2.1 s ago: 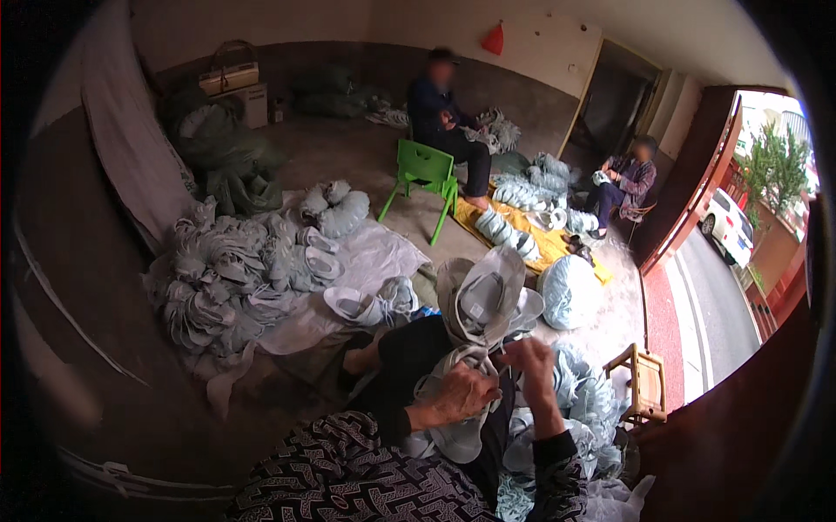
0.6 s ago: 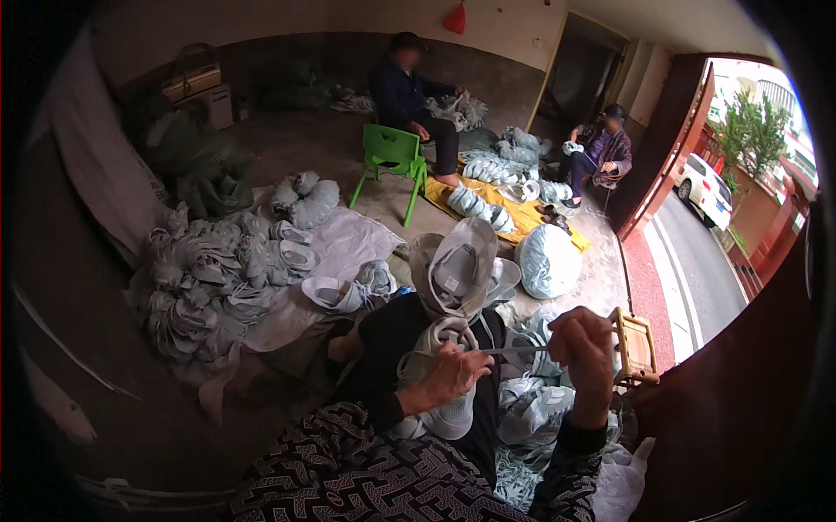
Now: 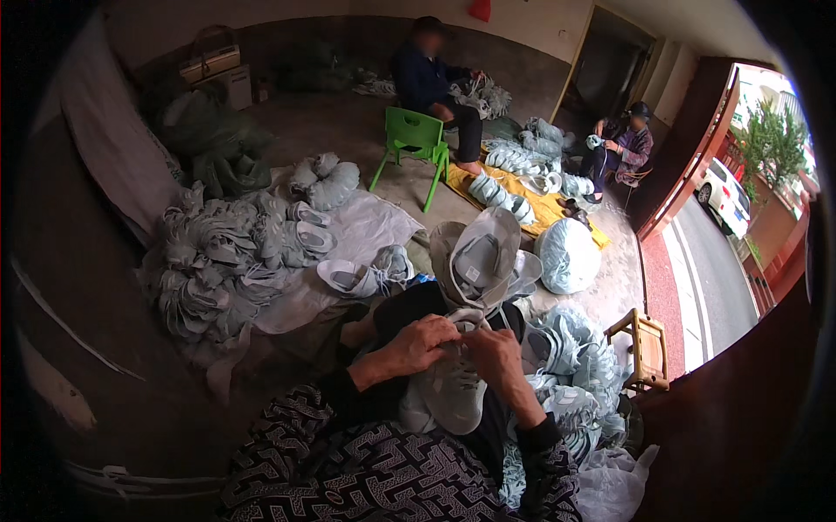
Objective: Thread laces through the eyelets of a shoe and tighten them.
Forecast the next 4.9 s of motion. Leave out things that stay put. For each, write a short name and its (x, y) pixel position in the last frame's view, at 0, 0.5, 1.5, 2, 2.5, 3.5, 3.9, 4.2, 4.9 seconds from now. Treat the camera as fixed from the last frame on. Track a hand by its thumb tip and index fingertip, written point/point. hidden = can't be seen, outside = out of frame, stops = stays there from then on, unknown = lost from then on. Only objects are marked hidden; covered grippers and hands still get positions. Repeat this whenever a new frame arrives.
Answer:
pale grey sneaker upper: (457, 376) (455, 371) (457, 359) (454, 358) (484, 254) (490, 257) stops
pale grey sneaker upper: (415, 410) (415, 410) (415, 410) (415, 410) (443, 374) (442, 373) (446, 376) (449, 371) (438, 386)
pale flat shoelace: (464, 355) (457, 349) (467, 338) (467, 338) hidden hidden hidden hidden hidden
left hand: (447, 356)/(459, 339) (448, 356)/(448, 342) (440, 282)/(435, 263) (455, 289)/(451, 268) (446, 315)/(443, 284) (430, 338)/(433, 320) (427, 340)/(431, 322) (428, 325)/(432, 317) (449, 338)/(451, 328)
right hand: (473, 346)/(470, 338) (458, 351)/(458, 347) (485, 401)/(471, 395) (466, 388)/(445, 380) (501, 246)/(497, 239) (478, 354)/(479, 335) (481, 358)/(484, 340) (495, 334)/(494, 326) (474, 352)/(478, 327)

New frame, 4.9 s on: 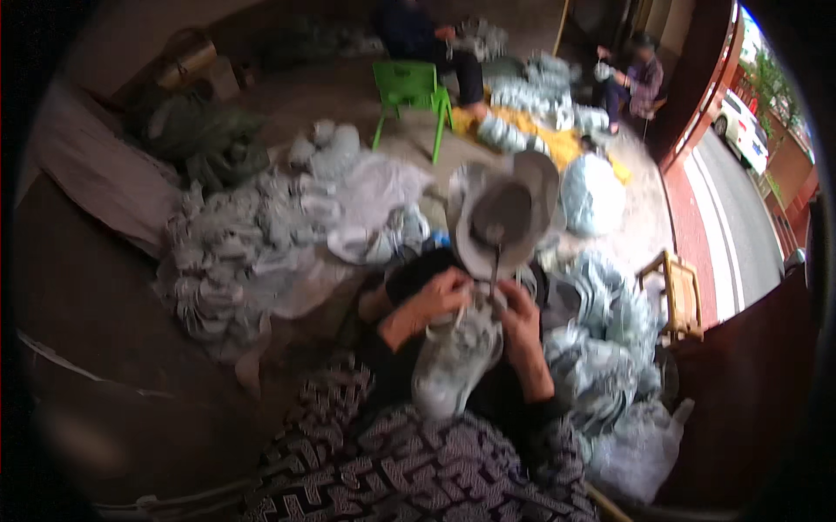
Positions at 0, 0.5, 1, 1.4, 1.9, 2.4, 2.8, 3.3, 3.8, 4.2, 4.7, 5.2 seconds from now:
pale grey sneaker upper: (458, 355) (455, 348) (451, 355) (458, 347) (450, 354) (465, 334) (464, 340) (459, 339) (463, 339) (462, 343) (470, 344) (472, 343)
pale flat shoelace: (465, 339) (465, 339) (449, 339) (463, 333) (467, 332) (462, 347) (467, 346) (448, 361) (442, 365) (470, 314) (498, 342) (519, 360)
left hand: (469, 296)/(471, 284) (469, 283)/(477, 273) (451, 304)/(463, 295) (453, 320)/(442, 314) (420, 312)/(430, 334) (439, 405)/(452, 401) (442, 380)/(469, 384) (440, 409)/(468, 405) (446, 448)/(475, 435) (473, 228)/(466, 217) (475, 356)/(489, 313) (481, 345)/(489, 306)
right hand: (497, 311)/(499, 282) (521, 302)/(514, 281) (508, 321)/(500, 298) (498, 330)/(506, 330) (622, 323)/(607, 303) (500, 344)/(480, 330) (502, 349)/(495, 343) (498, 346)/(493, 342) (495, 348)/(489, 342) (496, 338)/(499, 338) (493, 355)/(497, 357) (537, 400)/(535, 394)

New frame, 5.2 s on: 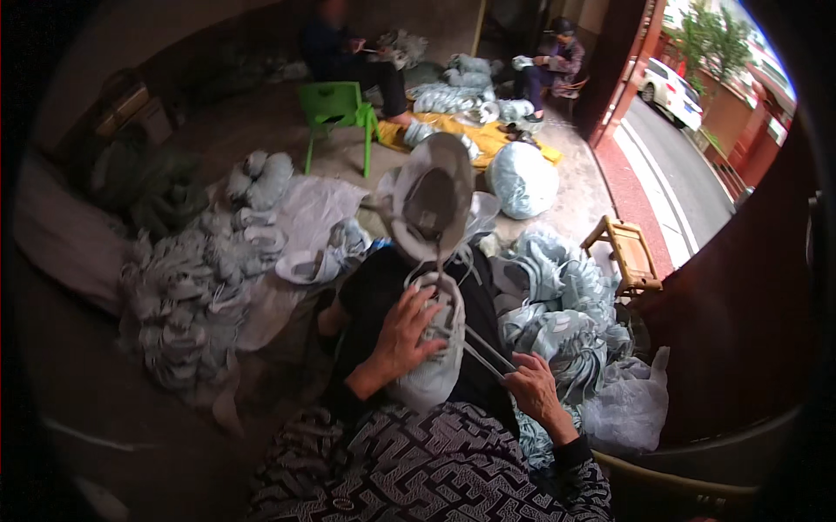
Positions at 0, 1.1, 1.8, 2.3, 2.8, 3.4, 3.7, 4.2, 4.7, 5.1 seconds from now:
pale flat shoelace: (481, 351) (429, 330) (440, 325) (456, 332) (476, 341) (462, 349) (464, 339) (399, 343) (380, 358) (351, 308)
left hand: (441, 345)/(440, 307) (405, 337)/(408, 317) (421, 341)/(426, 329) (430, 330)/(432, 326) (425, 331)/(427, 323) (429, 330)/(432, 325) (428, 339)/(426, 333) (361, 373)/(354, 373) (354, 386)/(354, 393) (221, 225)/(222, 217)
right hand: (510, 386)/(506, 380) (561, 250)/(565, 226) (467, 347)/(453, 334) (481, 357)/(491, 353) (519, 367)/(515, 355) (490, 362)/(487, 363) (525, 368)/(528, 354) (442, 337)/(441, 329) (444, 328)/(446, 323) (459, 321)/(454, 305)

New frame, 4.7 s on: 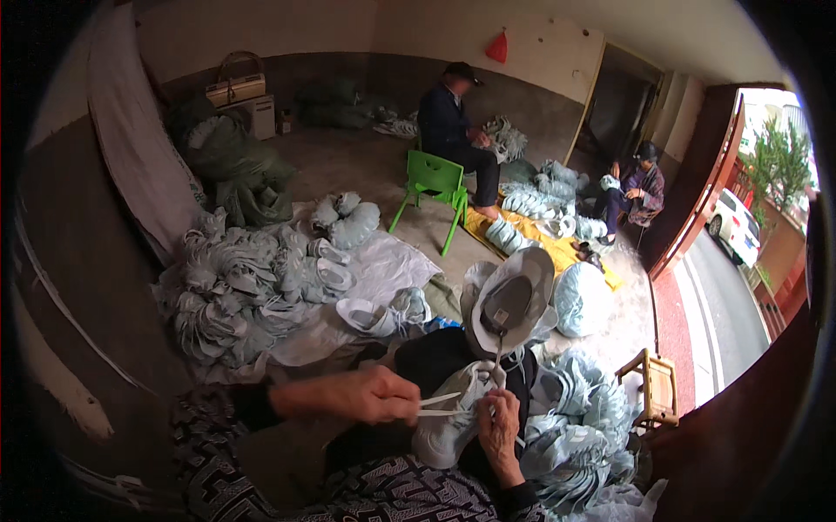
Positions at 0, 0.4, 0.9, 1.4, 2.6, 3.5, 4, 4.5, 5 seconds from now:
pale flat shoelace: (441, 406) (436, 359) (476, 409) (474, 405) (477, 412) (474, 409) (464, 413) (468, 410) (456, 407)
left hand: (411, 421)/(405, 427) (356, 251)/(359, 245) (444, 389)/(449, 383) (459, 398)/(465, 388) (455, 407)/(462, 403) (451, 407)/(463, 402) (450, 424)/(455, 412) (454, 419)/(454, 413) (422, 425)/(427, 423)
right hand: (484, 406)/(487, 402) (499, 403)/(500, 388) (536, 417)/(529, 409) (482, 415)/(482, 408) (475, 427)/(477, 417) (468, 422)/(477, 417) (465, 423)/(470, 420) (463, 421)/(469, 417) (457, 425)/(459, 422)

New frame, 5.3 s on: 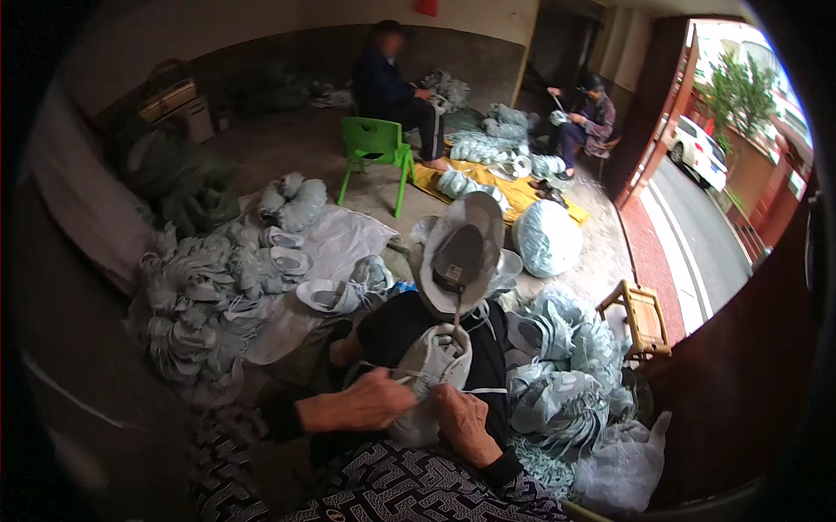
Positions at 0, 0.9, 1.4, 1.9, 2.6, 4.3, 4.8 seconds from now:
pale flat shoelace: (421, 378) (369, 391) (426, 374) (475, 393) (439, 385) (434, 386) (435, 352)
left hand: (398, 410)/(396, 409) (261, 399)/(267, 390) (406, 383)/(419, 340) (444, 400)/(453, 358) (417, 386)/(416, 371) (391, 395)/(392, 387) (428, 294)/(430, 284)
right hand: (437, 400)/(436, 395) (449, 385)/(449, 383) (448, 391)/(447, 383) (521, 410)/(529, 408) (468, 384)/(476, 377) (476, 409)/(469, 401) (545, 305)/(551, 287)

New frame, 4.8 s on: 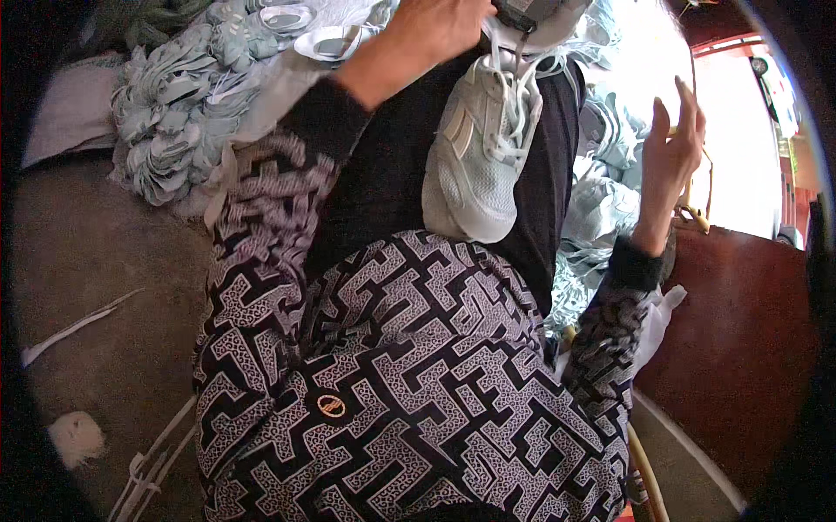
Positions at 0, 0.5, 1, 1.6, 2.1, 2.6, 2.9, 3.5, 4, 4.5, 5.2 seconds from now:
pale flat shoelace: (503, 104) (496, 133) (489, 130) (497, 160) (484, 162) (351, 142) (344, 166) (462, 86) (389, 33) (471, 99) (466, 95)
left hand: (506, 13)/(511, 0) (467, 137)/(481, 122) (470, 128)/(487, 118) (476, 149)/(499, 138) (430, 214)/(425, 204) (217, 140)/(224, 144) (185, 206)/(197, 201) (425, 70)/(447, 41) outside (474, 142)/(477, 136) (481, 156)/(482, 151)
right hand: (658, 103)/(672, 86) (514, 165)/(510, 149) (487, 153)/(495, 145) (497, 187)/(501, 193) (468, 213)/(474, 208) (472, 207)/(474, 198) (479, 202)/(477, 193) (598, 109)/(586, 92) (516, 186)/(506, 175) (505, 195)/(496, 168) (508, 196)/(502, 167)

